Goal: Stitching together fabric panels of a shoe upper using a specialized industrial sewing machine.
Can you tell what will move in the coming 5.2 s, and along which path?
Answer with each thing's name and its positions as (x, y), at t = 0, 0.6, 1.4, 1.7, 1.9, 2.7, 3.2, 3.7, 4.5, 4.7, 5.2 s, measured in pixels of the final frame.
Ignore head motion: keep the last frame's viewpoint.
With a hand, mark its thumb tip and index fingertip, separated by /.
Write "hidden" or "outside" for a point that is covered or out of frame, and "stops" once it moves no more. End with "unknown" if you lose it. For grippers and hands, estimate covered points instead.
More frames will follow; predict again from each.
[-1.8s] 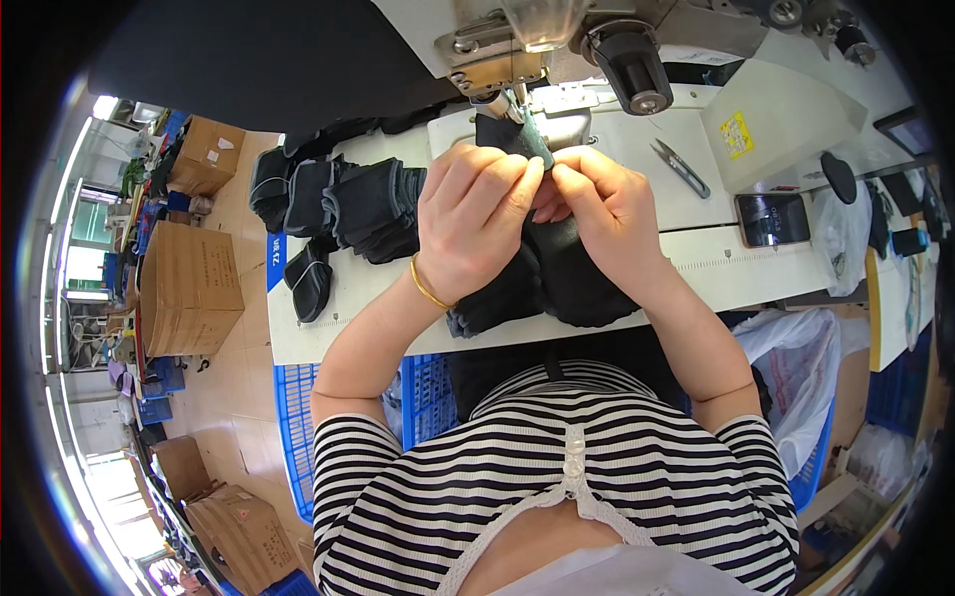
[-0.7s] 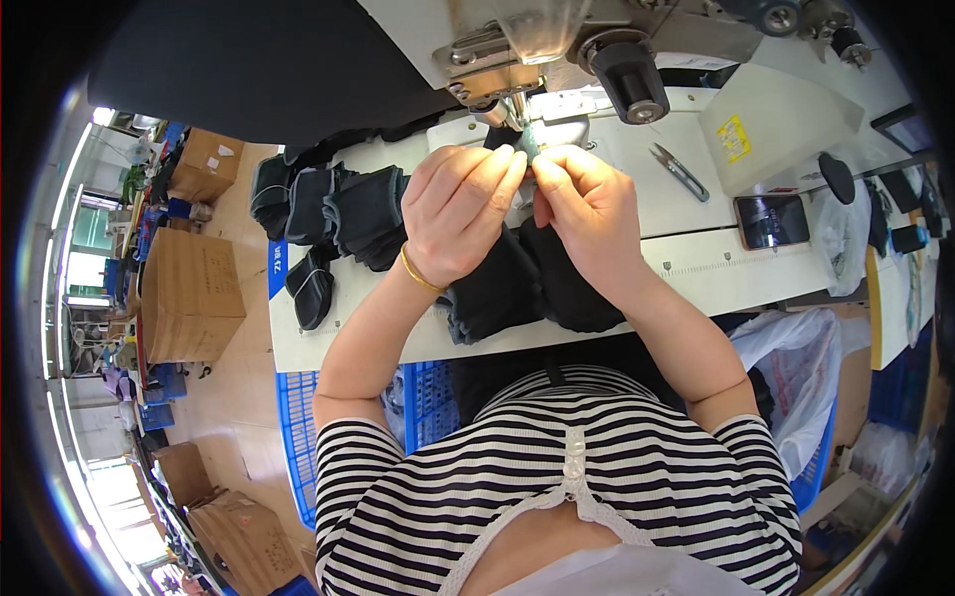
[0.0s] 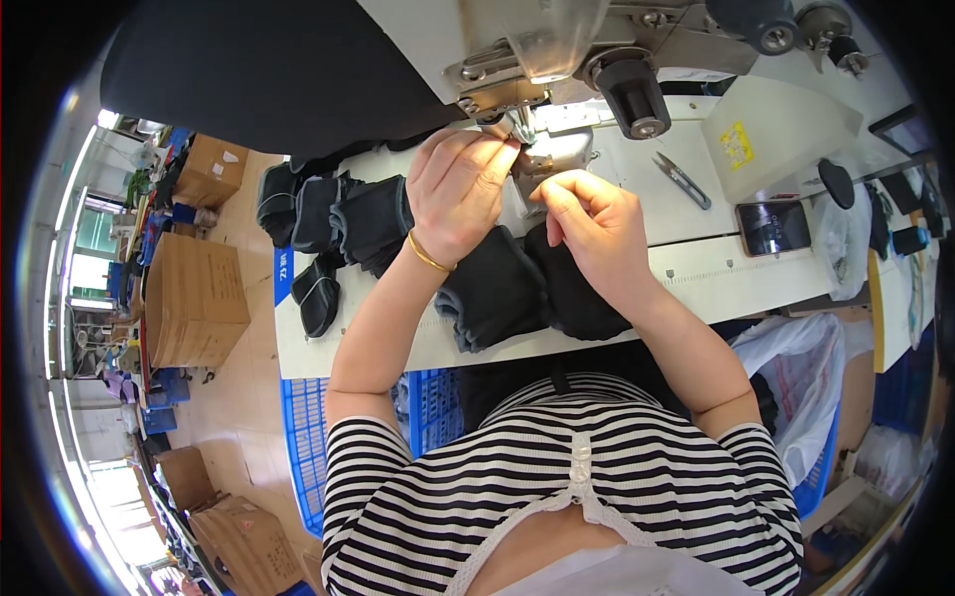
black shoe upper panel pair: (500, 130) (507, 128) (374, 224) (360, 219) stops
gray-edged black fabric panel: (494, 286) (494, 286) (494, 286) (506, 283) (510, 277) (524, 284) (534, 277) (537, 277) (516, 253) (511, 243) (508, 210)
glossy black leather panel: (573, 288) (573, 288) (573, 288) (560, 276) (558, 280) (530, 250) (550, 237) (554, 238) (535, 259) (530, 265) (518, 278)
left hand: (499, 164)/(511, 144) (501, 150)/(506, 141) (366, 258)/(367, 217) (504, 252)/(482, 224) (502, 245)/(489, 230) (524, 269)/(523, 253) (537, 253)/(528, 242) (544, 246)/(540, 232) (501, 209)/(498, 191) (503, 194)/(503, 179) (507, 147)/(508, 136)
right hand: (549, 191)/(537, 205) (547, 205)/(535, 218) (596, 246)/(618, 211) (602, 241)/(619, 210) (612, 237)/(618, 215) (574, 245)/(572, 229) (569, 254)/(566, 240) (571, 251)/(567, 239) (573, 260)/(569, 250) (568, 255)/(565, 244) (563, 208)/(554, 203)

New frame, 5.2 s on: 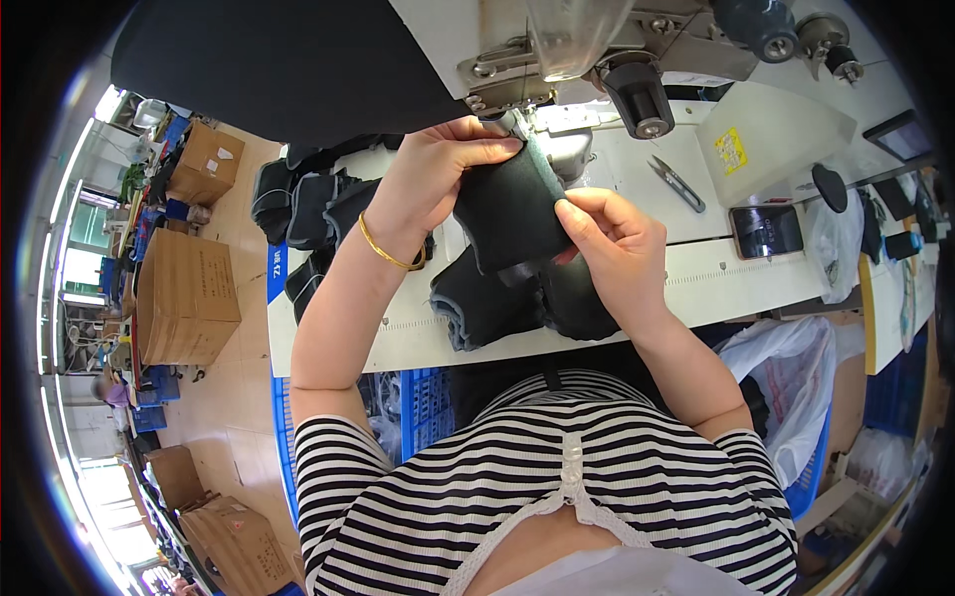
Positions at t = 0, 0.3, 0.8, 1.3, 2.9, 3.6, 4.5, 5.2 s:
gray-edged black fabric panel: (507, 209) (508, 207) (505, 204) (513, 198) (496, 164) (513, 146) (507, 151) (508, 132)
glossy black leather panel: (519, 273) (520, 269) (516, 266) hidden (511, 203) hidden hidden hidden
left hand: (507, 146)/(509, 136) (506, 143)/(505, 134) (496, 142)/(494, 125) (499, 144)/(472, 136) (456, 112)/(459, 95) (521, 184)/(525, 164) (509, 195)/(530, 179) (500, 172)/(513, 147)
right hand: (562, 208)/(553, 203) (563, 207)/(552, 201) (562, 209)/(549, 205) (560, 229)/(547, 234) (542, 178)/(527, 180) (553, 187)/(540, 189) (545, 184)/(539, 202) (545, 179)/(532, 192)

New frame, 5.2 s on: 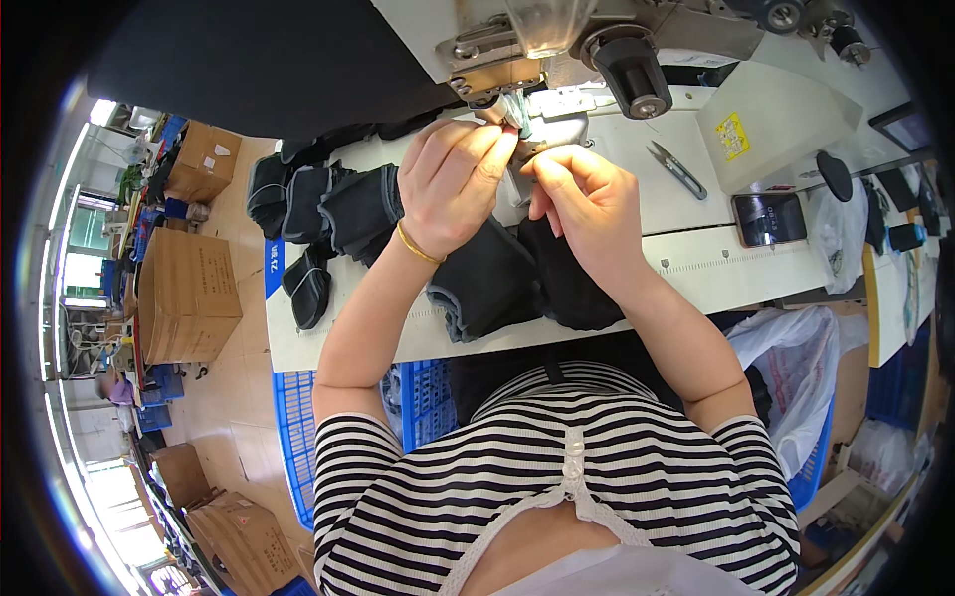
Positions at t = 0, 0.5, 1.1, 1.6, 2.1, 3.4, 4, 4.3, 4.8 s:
gray-edged black fabric panel: (501, 119) (499, 115) (497, 118) (490, 139) (361, 206) (353, 207) stops
gray-edged black fabric panel: (486, 279) (486, 279) (486, 279) (486, 279) (486, 279) (529, 276) (532, 270) (502, 245) (500, 232)
glossy black leather panel: (569, 279) (569, 279) (569, 279) (569, 279) (533, 272) (537, 244) (546, 245) (538, 247) (526, 248)
left hand: (495, 160)/(507, 134) (493, 143)/(503, 128) (494, 139)/(500, 125) (483, 146)/(478, 122) (343, 247)/(354, 201) (531, 249)/(518, 240) (531, 241)/(528, 224) (483, 198)/(479, 185) (498, 171)/(496, 156)
right hand: (541, 166)/(528, 181) (540, 174)/(529, 188) (552, 181)/(542, 194) (587, 237)/(614, 198) (599, 233)/(610, 202) (566, 252)/(565, 240) (560, 249)/(561, 238) (568, 258)/(568, 244) (563, 244)/(555, 242)

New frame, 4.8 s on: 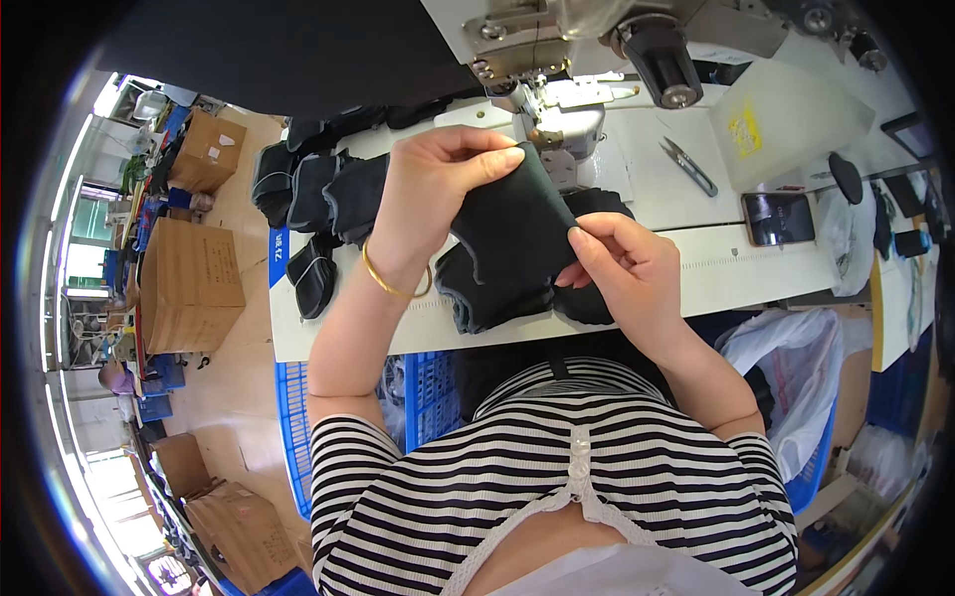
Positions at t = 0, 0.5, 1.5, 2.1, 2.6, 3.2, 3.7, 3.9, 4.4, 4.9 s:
gray-edged black fabric panel: (512, 222) (510, 190) (508, 185) (509, 185) (506, 182) (507, 178) (498, 166) (498, 159) (492, 142) (514, 150)
glossy black leather panel: (545, 237) (533, 244) hidden hidden hidden hidden hidden hidden (502, 192) hidden
left hand: (511, 160)/(509, 145) (517, 119)/(511, 109) (512, 118)/(503, 112) (511, 114)/(512, 109) (506, 114)/(511, 105) (513, 120)/(504, 114) (498, 112)/(507, 104) (492, 99)/(502, 77) (463, 69)/(470, 47) (529, 175)/(519, 136)
right hand: (576, 236)/(568, 233) (579, 199)/(566, 198) (578, 199)/(563, 198) (579, 201)/(563, 199) (575, 205)/(561, 207) (566, 212)/(555, 208) (562, 190)/(550, 194) (562, 179)/(546, 184) (553, 156)/(537, 164) (554, 169)/(543, 163)

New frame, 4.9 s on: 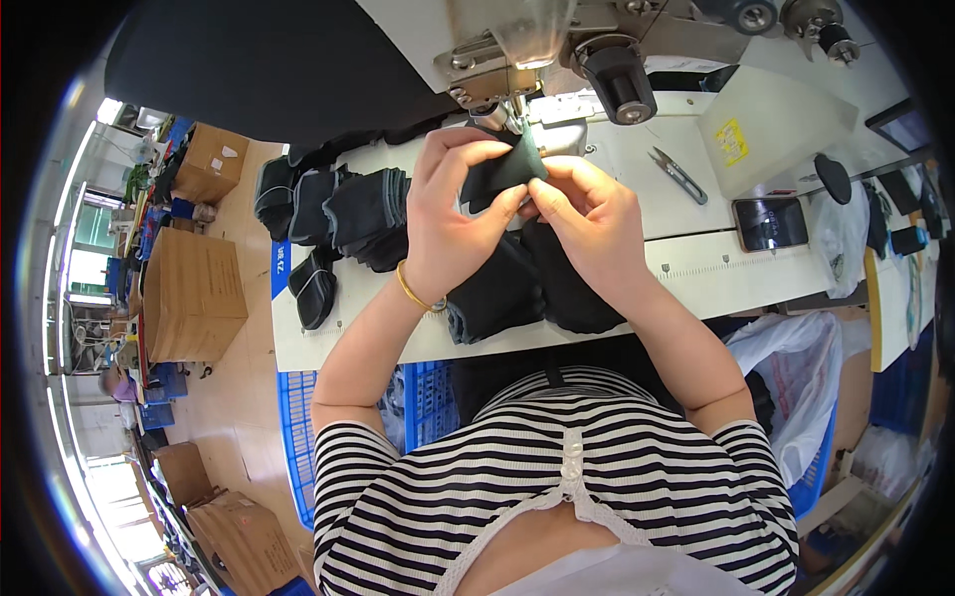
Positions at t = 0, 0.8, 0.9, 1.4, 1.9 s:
gray-edged black fabric panel: (501, 167) (498, 147) (497, 145) (495, 149) (502, 141)
left hand: (516, 191)/(505, 153) (512, 193)/(530, 177) (511, 194)/(529, 179) (502, 194)/(522, 178) unknown
right hand: (539, 184)/(530, 178) (548, 179)/(538, 194) (549, 176)/(538, 193) (545, 179)/(538, 202) (537, 168)/(532, 194)

